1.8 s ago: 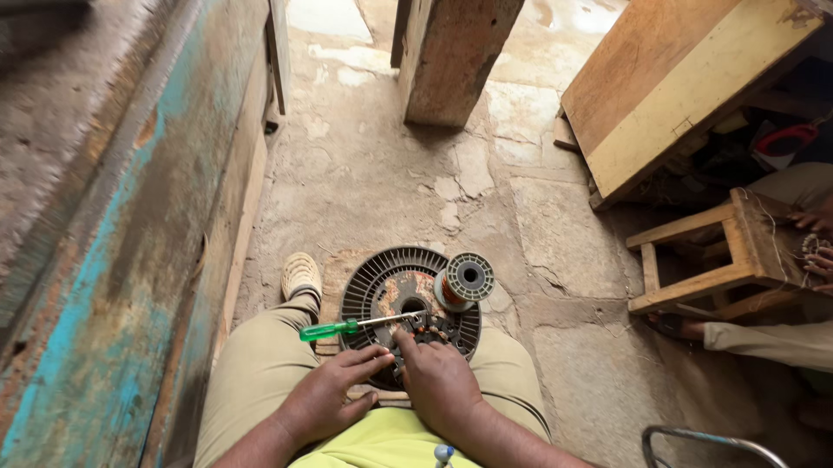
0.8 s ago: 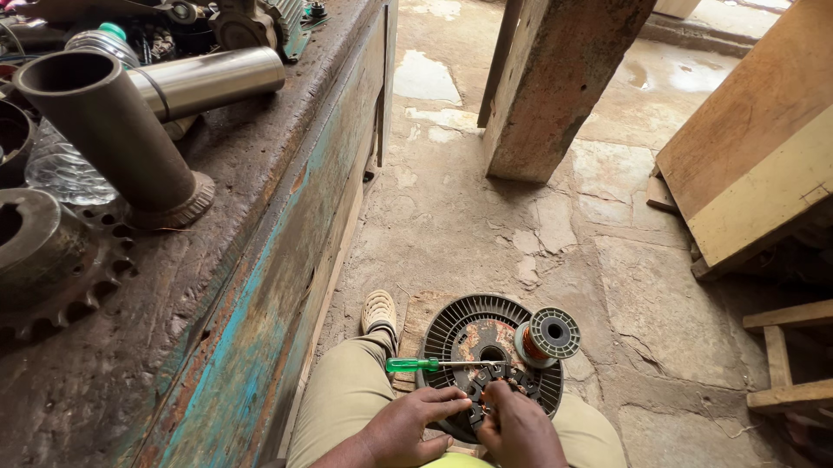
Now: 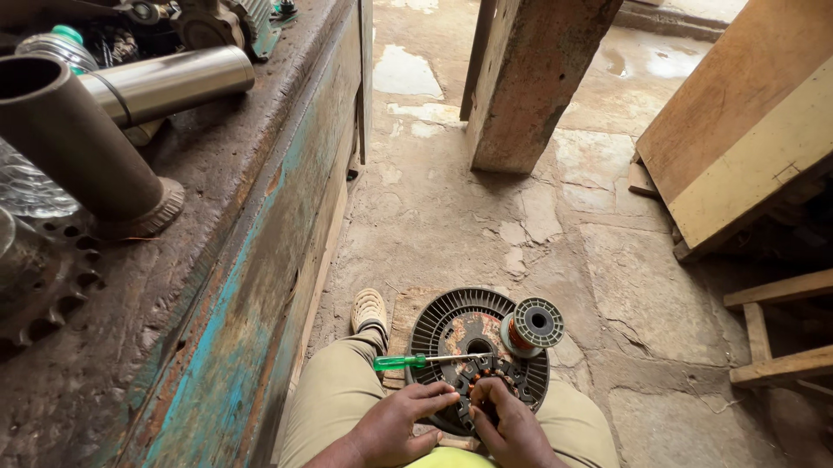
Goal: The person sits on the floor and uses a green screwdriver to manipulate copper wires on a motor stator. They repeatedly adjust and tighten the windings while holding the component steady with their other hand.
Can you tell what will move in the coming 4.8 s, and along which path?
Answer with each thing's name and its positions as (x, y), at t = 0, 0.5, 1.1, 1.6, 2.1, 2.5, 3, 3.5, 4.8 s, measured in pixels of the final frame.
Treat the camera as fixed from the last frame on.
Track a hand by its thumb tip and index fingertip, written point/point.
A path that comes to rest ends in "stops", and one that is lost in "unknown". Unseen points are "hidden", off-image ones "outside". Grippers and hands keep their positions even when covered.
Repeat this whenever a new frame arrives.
black motor stator with copper windings: (487, 389) (487, 388) (490, 392) (480, 386) (464, 387) (463, 382) (473, 384) (476, 383) (475, 378)
left hand: (437, 439)/(456, 395) (435, 433)/(455, 390) (440, 430)/(458, 388) (433, 429)/(450, 385) (408, 424)/(423, 388) (398, 414)/(414, 390) (417, 431)/(431, 390) (420, 430)/(439, 384) (435, 429)/(451, 385)
right hand: (473, 410)/(477, 395) (481, 433)/(480, 424) (519, 401)/(520, 380) (475, 425)/(462, 398) (467, 424)/(460, 401) (478, 442)/(461, 404) (477, 445)/(464, 409) (473, 441)/(465, 408) (469, 411)/(455, 382)

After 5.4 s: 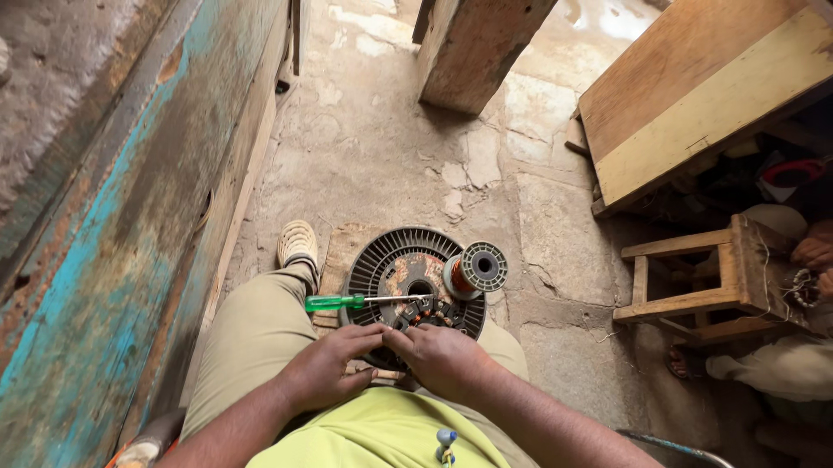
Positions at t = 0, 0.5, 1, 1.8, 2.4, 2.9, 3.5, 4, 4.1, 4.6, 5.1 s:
left hand: (374, 378)/(386, 335) (375, 378)/(391, 340) (376, 379)/(394, 337) (376, 379)/(398, 337) (379, 390)/(402, 339) (378, 384)/(392, 330) (375, 378)/(387, 316) (378, 372)/(386, 314) (377, 371)/(384, 319) (379, 368)/(387, 342) (379, 370)/(384, 346)
right hand: (407, 364)/(387, 329) (411, 361)/(395, 337) (411, 375)/(398, 349) (431, 397)/(418, 352) (436, 357)/(428, 302) (409, 380)/(427, 299) (415, 348)/(409, 323) (409, 347)/(385, 317) (404, 343)/(382, 316) (384, 343)/(387, 328) (397, 349)/(393, 331)

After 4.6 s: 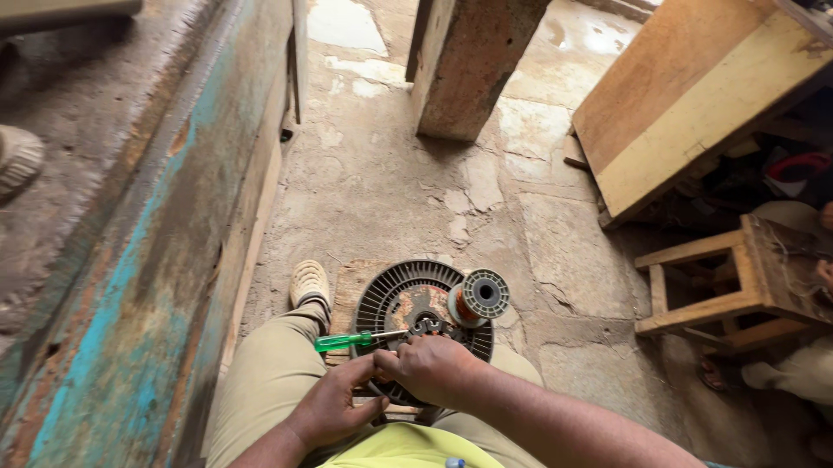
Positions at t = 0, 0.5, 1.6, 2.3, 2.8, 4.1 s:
left hand: (387, 401)/(393, 374) (386, 404)/(391, 378) (388, 405)/(394, 384) stops
right hand: (391, 376)/(392, 360) (405, 380)/(400, 363) (420, 382)/(407, 349) (422, 377)/(421, 363) (417, 376)/(417, 366) (426, 386)/(417, 372)

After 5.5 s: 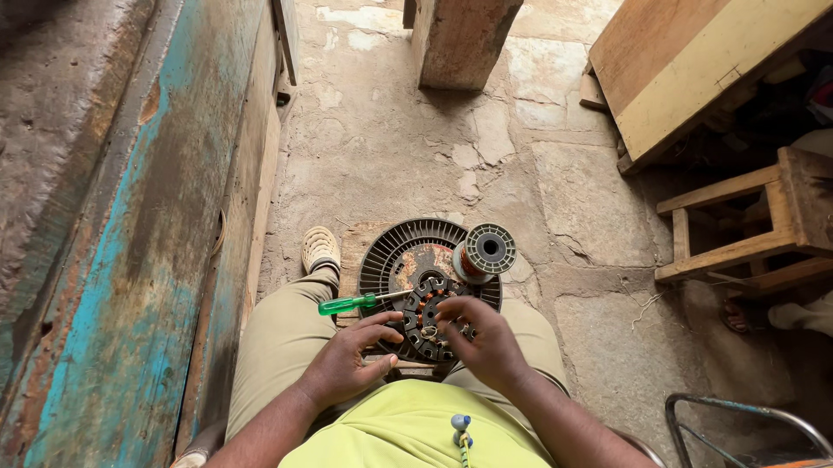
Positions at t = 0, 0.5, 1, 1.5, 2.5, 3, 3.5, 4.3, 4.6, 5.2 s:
thin pale wire strand: (431, 334) (432, 333) (433, 332) (465, 318) (444, 331) (438, 332) (451, 327) (438, 328) stops
left hand: (395, 362)/(398, 341) (395, 362)/(399, 342) (395, 361)/(399, 341) (394, 360)/(398, 340) (408, 339)/(430, 307) (406, 333)/(417, 311) (413, 336)/(434, 320) (411, 336)/(426, 303) (408, 333)/(419, 312) (407, 347)/(420, 321)
right hand: (443, 327)/(442, 310) (429, 342)/(421, 318) (433, 317)/(437, 307) (513, 298)/(519, 282) (468, 354)/(473, 324) (465, 355)/(471, 324) (465, 355)/(471, 323) (464, 353)/(470, 321) (464, 355)/(469, 322) (457, 358)/(457, 335)

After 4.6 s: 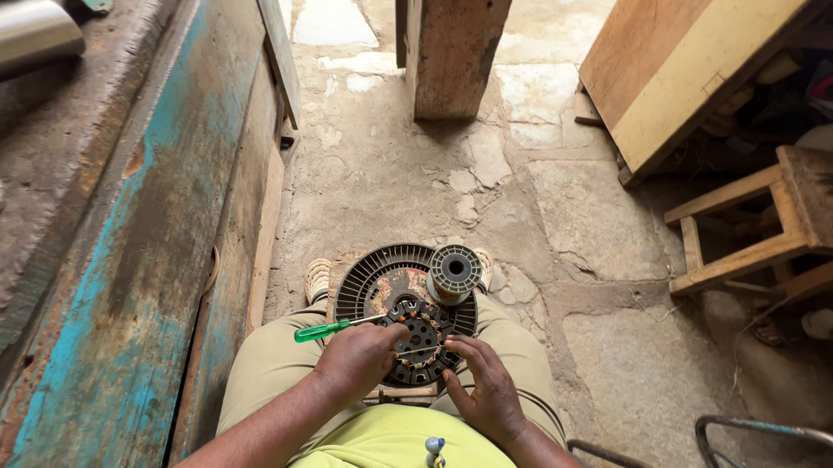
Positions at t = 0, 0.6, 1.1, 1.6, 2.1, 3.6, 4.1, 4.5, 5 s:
thin pale wire strand: (419, 350) (424, 351) (421, 354) (424, 355) (426, 356) (431, 352) (422, 328) (422, 337) (429, 344)
left hand: (392, 355)/(403, 334) (392, 369)/(404, 342) (396, 357)/(406, 337) (391, 367)/(402, 347) (402, 364)/(415, 340) (406, 362)/(416, 344) (375, 351)/(400, 337) (409, 302)/(438, 281) (379, 364)/(397, 331)

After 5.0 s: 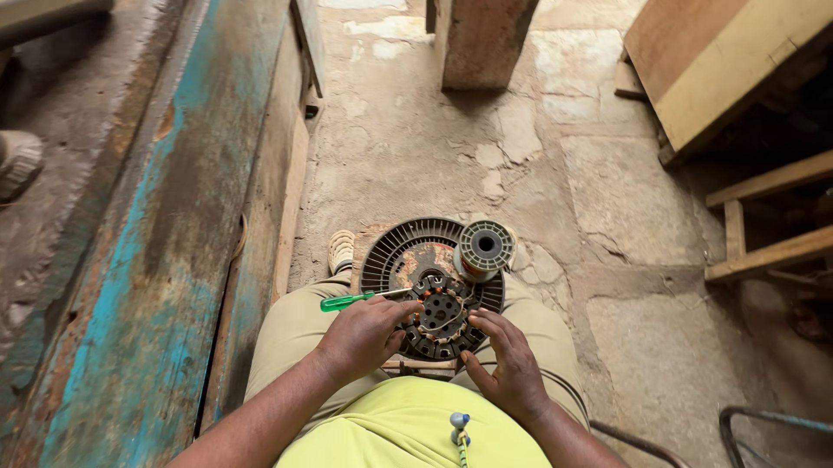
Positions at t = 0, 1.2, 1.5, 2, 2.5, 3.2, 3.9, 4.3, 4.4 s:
left hand: (398, 337)/(417, 305) (406, 340)/(426, 305) (403, 340)/(424, 307) (405, 343)/(425, 320) (400, 338)/(418, 319) (405, 338)/(418, 320) (407, 338)/(416, 318) (412, 340)/(423, 321) (417, 346)/(429, 320)

